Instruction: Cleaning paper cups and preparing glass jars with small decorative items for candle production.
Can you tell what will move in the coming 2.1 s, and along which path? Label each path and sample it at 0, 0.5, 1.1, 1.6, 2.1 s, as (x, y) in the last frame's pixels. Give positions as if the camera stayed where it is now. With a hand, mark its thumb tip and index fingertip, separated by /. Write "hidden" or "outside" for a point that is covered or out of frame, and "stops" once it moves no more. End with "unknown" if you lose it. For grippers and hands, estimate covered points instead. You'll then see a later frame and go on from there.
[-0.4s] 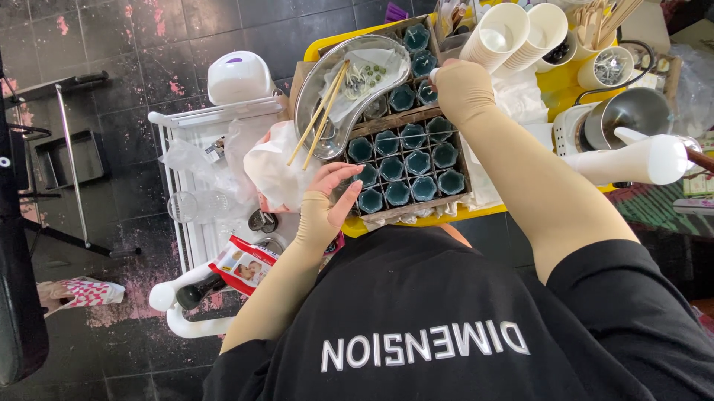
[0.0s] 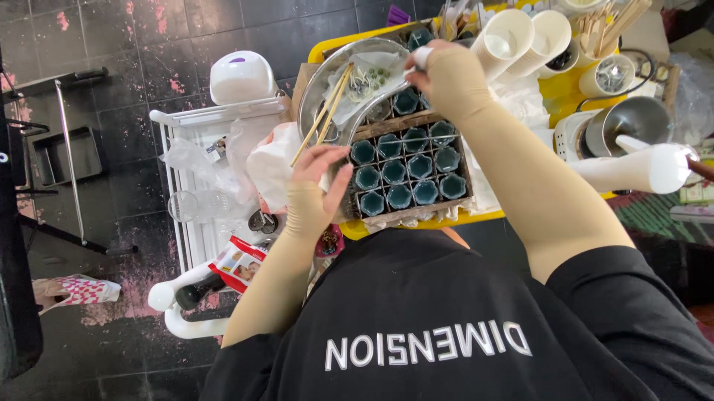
small white bottle: (423, 57) (373, 64) (366, 63) (364, 63) (363, 70)
left hand: (349, 170)/(346, 150) (363, 141)/(319, 81) stops
right hand: (407, 77)/(410, 69) (361, 98)/(360, 75) (358, 98)/(357, 74) (354, 95)/(357, 74) (353, 93)/(354, 84)

